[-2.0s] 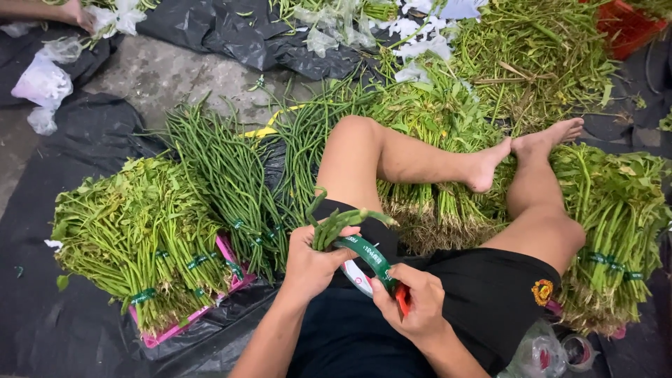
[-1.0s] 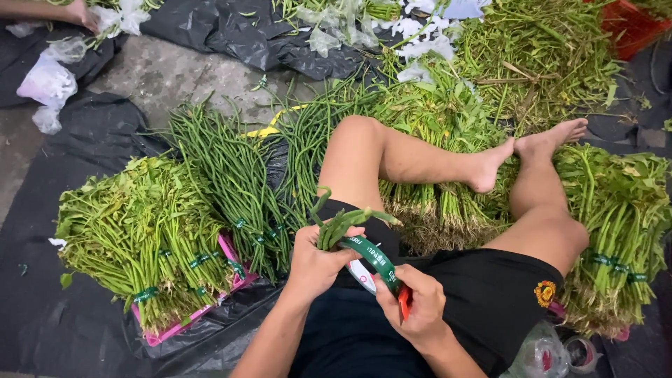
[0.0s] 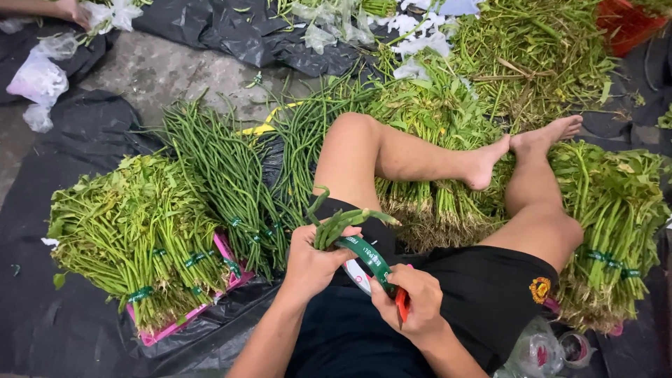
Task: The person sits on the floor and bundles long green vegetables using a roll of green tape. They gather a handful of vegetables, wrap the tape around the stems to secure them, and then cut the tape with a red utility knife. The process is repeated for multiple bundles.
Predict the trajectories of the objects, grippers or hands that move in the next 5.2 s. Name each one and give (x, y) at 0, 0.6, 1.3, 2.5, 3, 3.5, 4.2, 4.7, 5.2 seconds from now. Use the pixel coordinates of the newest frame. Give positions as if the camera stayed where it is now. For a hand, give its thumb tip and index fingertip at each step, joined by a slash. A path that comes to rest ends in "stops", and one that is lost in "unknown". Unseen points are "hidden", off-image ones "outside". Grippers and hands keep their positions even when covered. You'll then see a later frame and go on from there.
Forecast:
roll of green tape: (368, 267) (366, 267) (367, 268) (368, 267) (359, 261) (350, 271) (349, 279) (352, 283) (347, 281)
red utility knife: (402, 306) (400, 304) (405, 307) (406, 308) (402, 303) (413, 298) (397, 298) (417, 293) (414, 294)
left hand: (356, 252)/(357, 233) (357, 251)/(356, 234) (358, 252)/(359, 235) (358, 253)/(358, 232) (349, 243)/(353, 225) (350, 247)/(355, 232) (355, 257)/(361, 239) (357, 261)/(367, 248) (360, 258)/(365, 246)
right hand: (374, 281)/(390, 276) (372, 281)/(387, 271) (375, 281)/(389, 280) (376, 279)/(389, 293) (367, 284)/(381, 268) (376, 284)/(370, 267) (375, 285)/(372, 277) (392, 276)/(394, 273) (372, 287)/(364, 274)

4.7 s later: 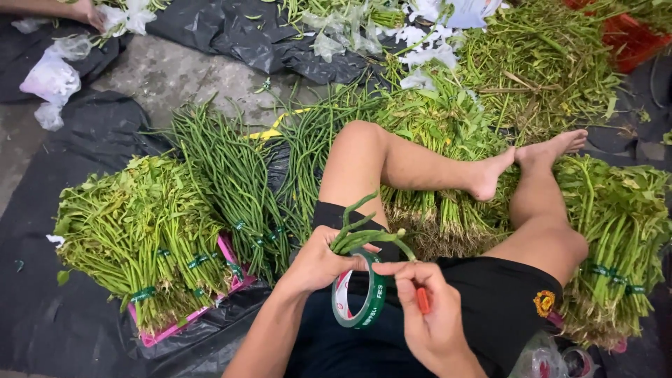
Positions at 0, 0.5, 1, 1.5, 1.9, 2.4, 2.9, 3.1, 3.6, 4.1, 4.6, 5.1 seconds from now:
bunch of long green beans: (344, 242) (344, 239) (331, 229) (328, 229) (325, 228) (324, 229) (324, 230) (323, 230) (325, 231) (329, 233) (337, 236) (335, 230)
roll of green tape: (358, 288) (353, 285) (356, 270) (355, 265) (355, 264) (356, 262) (355, 264) (352, 265) (354, 267) (355, 270) (358, 276) (359, 270)
red utility knife: (423, 300) (420, 301) (396, 296) (405, 296) (407, 294) (407, 289) (415, 286) (436, 284) (414, 279) (408, 282) (413, 286) (419, 283)
left hand: (363, 266)/(373, 254) (366, 263)/(371, 251) (353, 248)/(359, 233) (354, 243)/(354, 229) (352, 241)/(352, 227) (348, 241)/(347, 228) (348, 242)/(351, 227) (347, 243)/(351, 229) (348, 245)/(350, 230) (351, 247)/(355, 234) (358, 254)/(361, 240) (357, 248)/(360, 234)
right hand: (399, 283)/(400, 280) (379, 293)/(372, 279) (384, 278)/(383, 266) (363, 291)/(382, 255) (366, 287)/(386, 262) (371, 282)/(386, 263) (380, 282)/(392, 282) (398, 276)/(406, 278) (382, 271)/(381, 263) (382, 273)/(383, 267) stops

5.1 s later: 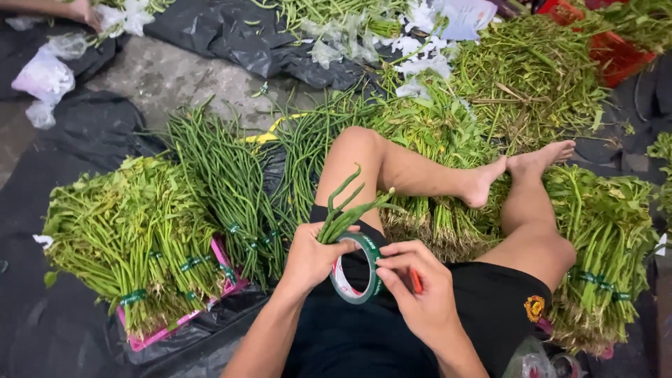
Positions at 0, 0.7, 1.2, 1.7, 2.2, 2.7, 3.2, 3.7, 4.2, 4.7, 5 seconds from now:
bunch of long green beans: (333, 229) (336, 232) (333, 235) (332, 235) (329, 233) (328, 232) (327, 231) (326, 234) (316, 232) (308, 235) (284, 233)
roll of green tape: (356, 268) (356, 272) (353, 275) (356, 274) (355, 272) (356, 270) (354, 269) (352, 272) (346, 271) (336, 275) (318, 275)
red utility knife: (416, 280) (410, 285) (416, 283) (423, 284) (418, 287) (403, 282) (415, 282) (412, 284) (420, 225) (417, 222) (441, 218)
left hand: (354, 247)/(357, 233) (356, 251)/(357, 239) (353, 254)/(355, 241) (358, 252)/(357, 240) (355, 249)/(355, 237) (355, 249)/(354, 235) (354, 247)/(353, 237) (353, 251)/(350, 239) (350, 248)/(344, 233) (336, 253)/(334, 241) (312, 253)/(317, 236)
right hand: (381, 275)/(379, 269) (387, 278)/(385, 273) (382, 280)/(377, 266) (395, 277)/(390, 266) (386, 279)/(382, 264) (391, 278)/(387, 261) (388, 272)/(388, 255) (383, 274)/(383, 268) (432, 198)/(435, 188) (434, 195)/(432, 187) (465, 196)/(470, 187)

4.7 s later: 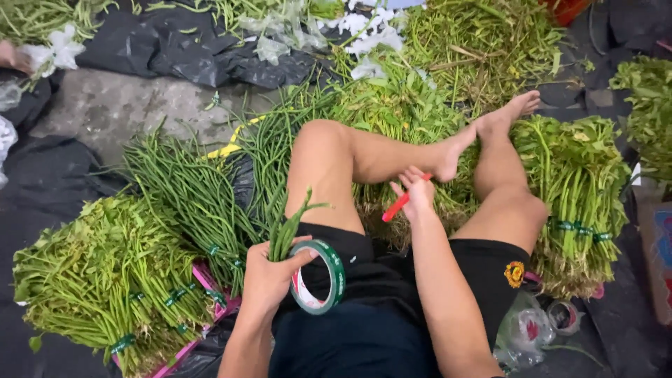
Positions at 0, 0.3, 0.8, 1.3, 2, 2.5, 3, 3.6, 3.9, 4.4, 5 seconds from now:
bunch of long green beans: (280, 242) (257, 244) (293, 238) (314, 243) (320, 226) (326, 248) (346, 258) (350, 269) (338, 256) (360, 259) (384, 268)
roll of green tape: (316, 276) (299, 279) (317, 270) (340, 277) (338, 248) (379, 278) (367, 250) (374, 243) (362, 242) (395, 269) (390, 251)
red utility knife: (400, 204) (424, 195) (420, 260) (399, 276) (403, 285) (425, 267) (457, 244) (496, 270) (492, 275) (442, 266) (440, 265)
left hand: (312, 255)/(310, 242) (288, 258)/(292, 239) (315, 245)/(324, 229) (331, 250)/(336, 248) (334, 235)/(335, 242) (349, 266)/(344, 232) (362, 276)/(360, 264) (368, 284)/(354, 276) (352, 270)/(336, 273) (365, 273)/(360, 276) (384, 284)/(377, 273)
right hand: (412, 174)/(409, 166) (443, 169)/(446, 159) (389, 248)/(383, 243) (362, 277)/(352, 258) (375, 267)/(374, 263) (394, 256)/(393, 257) (435, 227)/(433, 226) (478, 244)/(481, 242) (465, 254)/(470, 247) (407, 269)/(404, 241) (402, 256)/(395, 249)

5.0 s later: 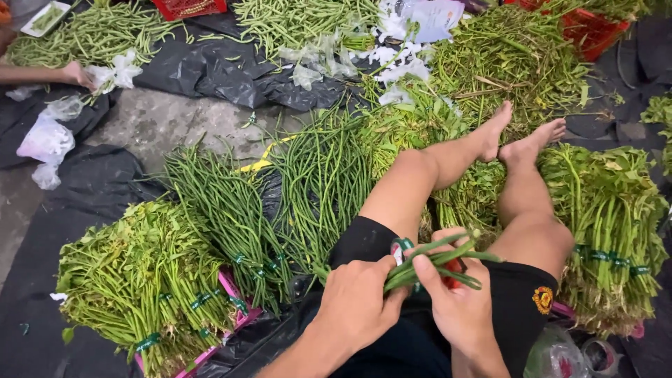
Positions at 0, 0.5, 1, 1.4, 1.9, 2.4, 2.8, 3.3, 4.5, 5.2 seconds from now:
bunch of long green beans: (399, 275) (404, 269) (362, 231) (355, 220) (406, 257) (410, 260) (389, 255) (386, 259) (369, 226) (403, 253)
roll of green tape: (405, 258) (425, 238) (399, 264) (381, 299) (405, 278) (403, 291) (401, 274) (411, 275) (404, 260) (397, 276)
red utility knife: (454, 273) (472, 267) (458, 285) (469, 310) (466, 295) (475, 288) (485, 287) (508, 283) (475, 284) (467, 305)
left hand: (399, 290)/(392, 280) (390, 282)/(392, 283) (356, 245)/(369, 241) (339, 228)/(361, 218) (391, 263)/(404, 253) (395, 267)/(405, 261) (404, 290)/(402, 264) (405, 289)/(399, 276) (390, 237)/(389, 220) (389, 255)/(401, 249)
right hand: (417, 263)/(410, 257) (450, 248)/(448, 234) (421, 282)/(418, 277) (424, 312)/(421, 296) (425, 295)/(422, 272) (432, 286)/(432, 255) (440, 284)/(448, 247) (455, 273)/(477, 245) (431, 267)/(423, 253) (420, 289)/(418, 270)

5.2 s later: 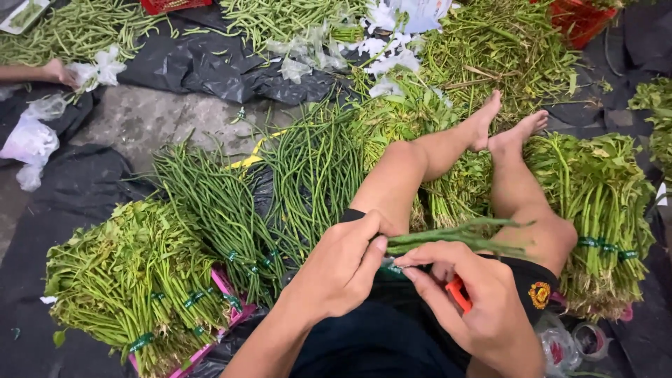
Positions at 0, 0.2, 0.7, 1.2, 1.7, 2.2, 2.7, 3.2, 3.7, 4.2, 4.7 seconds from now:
bunch of long green beans: (395, 245) (396, 245) (395, 253) (395, 261) (401, 233) (380, 212) (394, 231) (401, 287) (392, 276) (342, 207) (332, 213)
roll of green tape: (390, 268) (399, 264) (393, 279) (400, 268) (388, 248) (366, 234) (380, 258) (408, 210) (433, 210) (389, 274) (379, 268)
red utility knife: (459, 294) (459, 284) (458, 262) (458, 256) (464, 260) (413, 248) (395, 271) (444, 214) (496, 234) (438, 311) (413, 290)
left hand: (380, 247)/(392, 241) (378, 252)/(396, 239) (385, 259)/(384, 247) (384, 264)/(405, 255) (375, 237)/(389, 230) (356, 221)/(371, 209) (369, 235)/(390, 223) (386, 286)/(397, 280) (384, 283)/(377, 264) (329, 222)/(338, 195) (330, 230)/(339, 208)
right hand: (412, 280)/(409, 262) (416, 268)/(418, 246) (417, 254)/(429, 213) (420, 254)/(426, 218) (419, 244)/(434, 236) (395, 237)/(406, 207) (387, 230)/(381, 225) (417, 215)/(412, 192) (449, 256)/(440, 203) (403, 315)/(405, 261) (393, 299)/(386, 265)

